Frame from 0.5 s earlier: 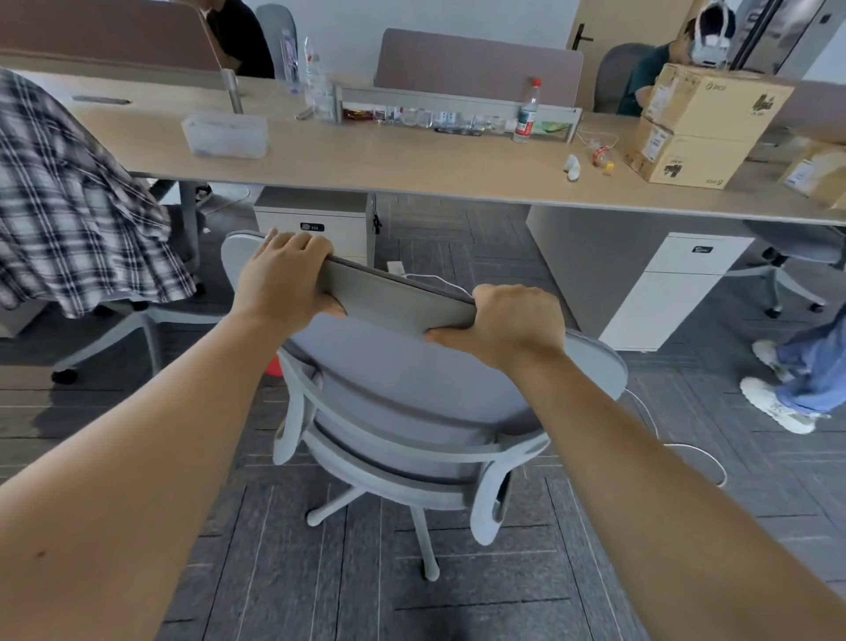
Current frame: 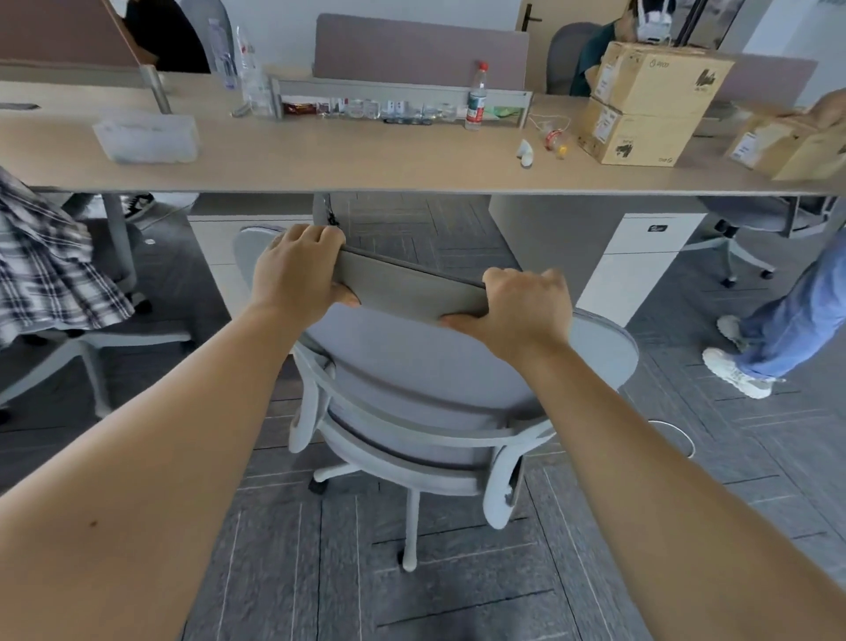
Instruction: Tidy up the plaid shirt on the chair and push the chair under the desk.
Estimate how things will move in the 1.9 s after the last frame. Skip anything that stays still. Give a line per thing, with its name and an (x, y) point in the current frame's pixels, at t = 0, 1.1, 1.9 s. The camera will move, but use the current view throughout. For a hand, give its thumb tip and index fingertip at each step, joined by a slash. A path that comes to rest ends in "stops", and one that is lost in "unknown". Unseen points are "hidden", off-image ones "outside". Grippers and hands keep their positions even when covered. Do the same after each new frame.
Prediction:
gray office chair: (412, 377) (544, 251) (527, 183)
left hand: (358, 297)/(332, 251) (519, 207)/(491, 182) (504, 154)/(482, 134)
right hand: (436, 308)/(496, 306) (571, 204)/(586, 187) (547, 144)/(559, 134)

